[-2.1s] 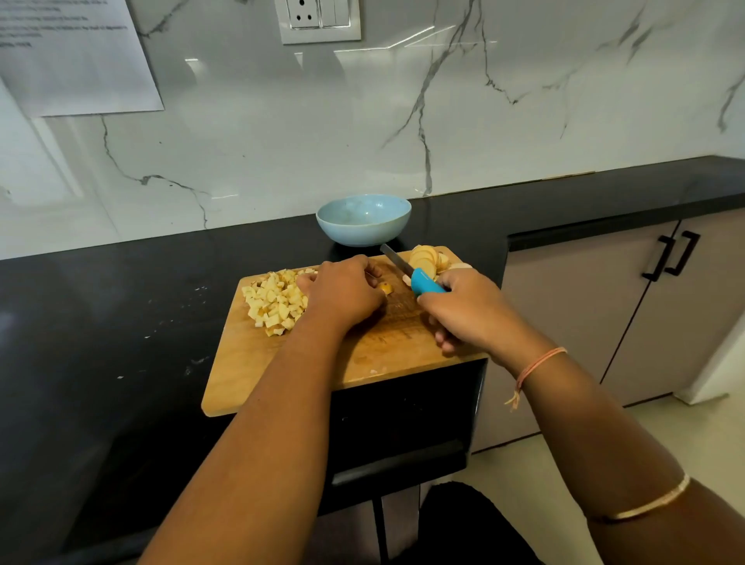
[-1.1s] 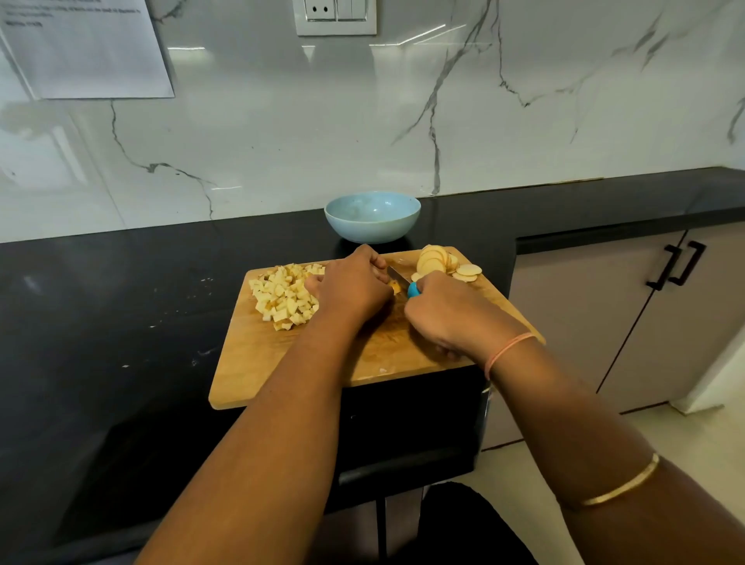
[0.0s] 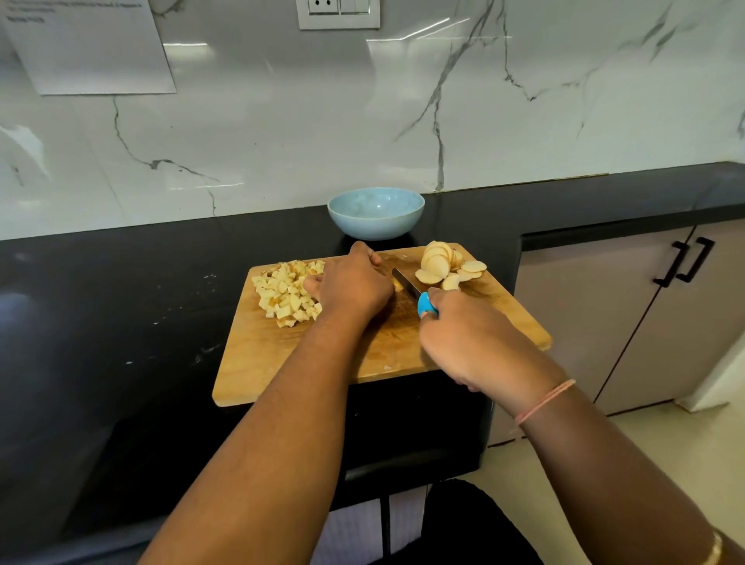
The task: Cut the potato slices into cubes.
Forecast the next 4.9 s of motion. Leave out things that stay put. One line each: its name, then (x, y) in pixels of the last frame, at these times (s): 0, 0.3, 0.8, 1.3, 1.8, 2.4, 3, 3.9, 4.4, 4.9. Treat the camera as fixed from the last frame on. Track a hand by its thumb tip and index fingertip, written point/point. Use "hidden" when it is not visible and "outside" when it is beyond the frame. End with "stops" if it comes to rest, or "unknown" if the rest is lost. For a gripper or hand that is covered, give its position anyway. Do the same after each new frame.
knife with blue handle: (425, 303) (420, 286) (418, 283) (440, 313) (457, 297) (428, 297) (412, 286) (441, 253) (462, 249) (465, 249)
potato slices cut into strips: (395, 282) (394, 281) (395, 280) (396, 278) (399, 279) (394, 280) (393, 279) (393, 278) (376, 278) (364, 271)
left hand: (375, 273)/(377, 260) (368, 268)/(375, 260) (372, 267)/(378, 263) (374, 268)/(382, 258) (404, 271)/(399, 265) (382, 279)/(381, 248) (377, 274)/(375, 254) (386, 268)/(386, 265) (371, 265)/(372, 263) (353, 257)/(350, 254)
right hand: (420, 316)/(414, 297) (428, 301)/(434, 318) (427, 286)/(432, 294) (442, 326)/(438, 315) (453, 306)/(462, 336) (422, 301)/(422, 276) (417, 301)/(416, 298) (438, 256)/(434, 263) (460, 251)/(447, 264) (461, 252)/(447, 263)

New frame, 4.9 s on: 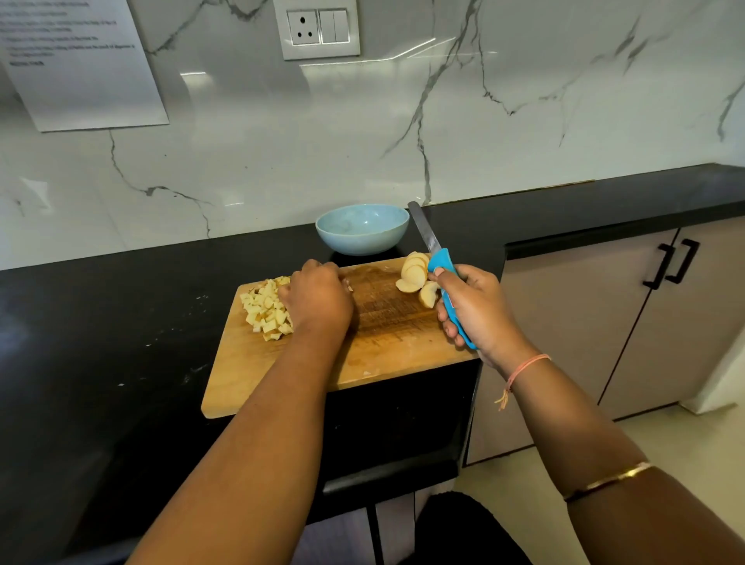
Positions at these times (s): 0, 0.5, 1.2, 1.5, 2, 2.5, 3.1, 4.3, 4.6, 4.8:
knife with blue handle: (441, 262) (443, 259) (440, 261) (440, 261) (440, 262) (439, 262) (411, 292) (408, 306) (409, 294) (391, 292)
potato slices cut into strips: (348, 287) (341, 291) (330, 297) (330, 297) (330, 297) hidden hidden hidden hidden hidden
small stack of potato slices: (411, 280) (411, 280) (414, 273) (406, 265) (399, 272) (387, 277) (373, 289) (370, 288) stops
left hand: (337, 274)/(335, 271) (352, 261)/(349, 228) (410, 276)/(408, 268) (402, 270)/(402, 259) (391, 262)/(398, 254) (380, 263)/(378, 260) (381, 285)/(357, 254) (365, 285)/(356, 274) (357, 285)/(351, 273) (353, 284)/(349, 272)
right hand: (437, 266)/(426, 276) (437, 264)/(426, 273) (437, 267)/(426, 279) (435, 265)/(427, 280) (434, 266)/(427, 278) (432, 265)/(425, 279) (409, 300)/(403, 293) (409, 312)/(403, 304) (411, 297)/(400, 290) (391, 295)/(386, 287)

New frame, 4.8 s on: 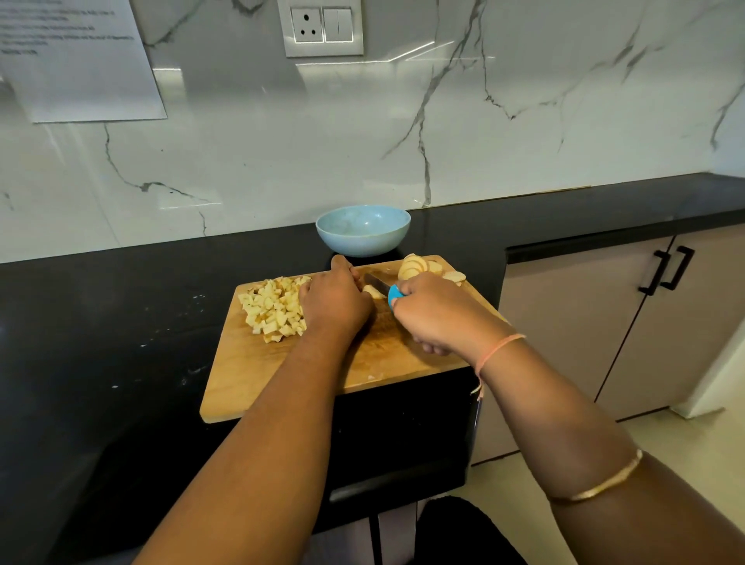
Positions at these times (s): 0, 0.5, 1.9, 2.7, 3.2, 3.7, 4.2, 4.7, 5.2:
knife with blue handle: (396, 295) (419, 318) (422, 312) (416, 295) (419, 313) (400, 297) (420, 325) (396, 303) (411, 314)
left hand: (355, 286)/(351, 274) (354, 283)/(348, 270) (388, 292)/(369, 267) (378, 293)/(369, 264) (370, 289)/(367, 267) (362, 290)/(360, 267) (359, 286)/(357, 262) (353, 282)/(348, 267) (351, 283)/(348, 266)
right hand: (396, 297)/(390, 289) (422, 324)/(413, 310) (420, 320)/(416, 291) (414, 299)/(406, 279) (421, 327)/(417, 317) (398, 301)/(394, 296) (418, 335)/(410, 313) (397, 316)/(391, 307) (410, 325)/(404, 304)

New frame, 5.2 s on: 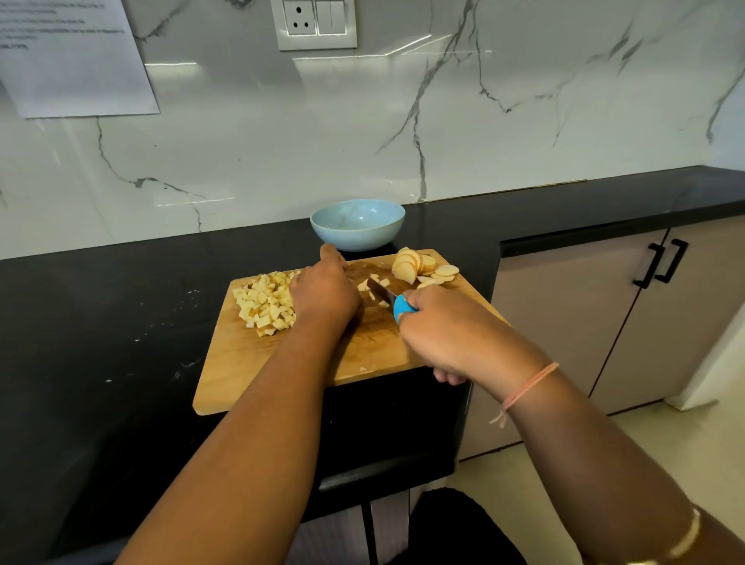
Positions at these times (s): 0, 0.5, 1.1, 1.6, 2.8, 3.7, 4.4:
knife with blue handle: (402, 306) (390, 306) (426, 314) (429, 325) (392, 302) (378, 306) (328, 318)
small stack of potato slices: (371, 287) (372, 281) (382, 284) (376, 282) (340, 300) (335, 297) (331, 293)
left hand: (344, 277)/(341, 261) (342, 275)/(338, 258) (387, 295)/(377, 300) (378, 289)/(367, 298) (312, 263)/(327, 251) (295, 264)/(314, 248) (294, 265)/(314, 247)
right hand: (401, 317)/(396, 297) (394, 320)/(392, 320) (425, 325)/(430, 339) (428, 338)/(422, 317) (381, 317)/(388, 313) (367, 317)/(375, 309) (318, 336)/(326, 337)

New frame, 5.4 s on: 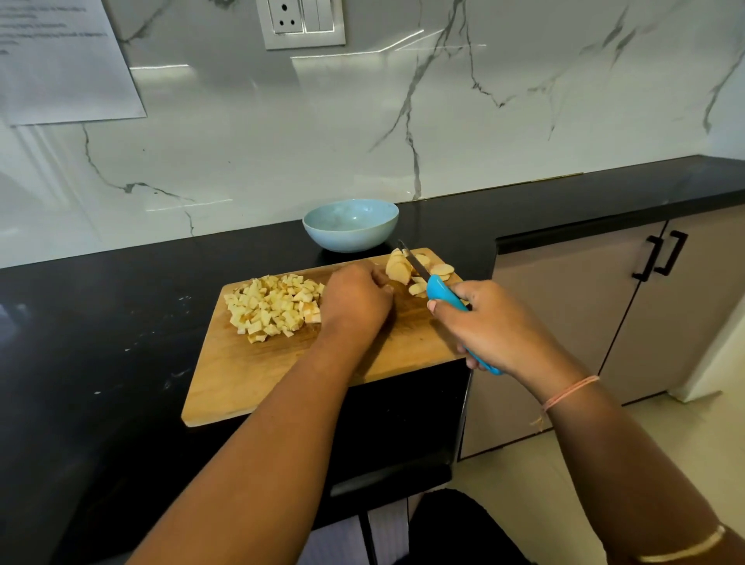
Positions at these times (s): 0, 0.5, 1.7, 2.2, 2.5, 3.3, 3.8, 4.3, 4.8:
knife with blue handle: (439, 290) (411, 304) (419, 314) (413, 316) (400, 315) (393, 319) (393, 309) (410, 320) (399, 311)
pale potato slice: (389, 282) (366, 303) (369, 300) (370, 297) (368, 297) (370, 296) (363, 298) (367, 298) (369, 298)
left hand: (386, 282)/(384, 286) (349, 289)/(348, 291) (354, 292)/(363, 290) (361, 297)/(357, 263) (353, 295)/(352, 271) (347, 285)/(343, 265) (348, 295)/(335, 257) (344, 292)/(341, 260) (355, 295)/(349, 269)
right hand: (428, 295)/(429, 288) (409, 300)/(403, 296) (424, 322)/(416, 312) (407, 316)/(405, 300) (392, 319)/(395, 301) (386, 328)/(387, 312) (387, 312)/(386, 300) (412, 324)/(407, 317) (389, 315)/(391, 304)

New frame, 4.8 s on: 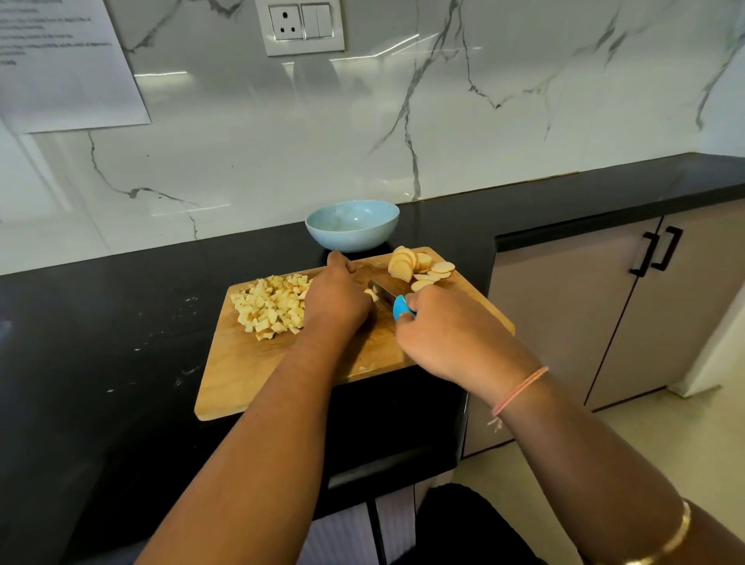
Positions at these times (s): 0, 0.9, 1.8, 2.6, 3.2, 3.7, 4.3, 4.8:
knife with blue handle: (402, 306) (429, 291) (430, 268) (411, 263) (422, 257) (432, 253) stops
pale potato slice: (371, 295) (373, 293) hidden (333, 288) (327, 289) hidden hidden hidden
left hand: (358, 293)/(352, 267) (350, 275)/(357, 275) (379, 271)/(381, 268) (332, 302)/(333, 300) (309, 271)/(305, 271) (371, 272)/(360, 267) (315, 284)/(311, 300) (336, 247)/(331, 250)
right hand: (393, 309)/(393, 300) (431, 296)/(426, 299) (433, 271)/(424, 279) (415, 264)/(406, 280) (427, 262)/(413, 277) (438, 258)/(419, 273) stops

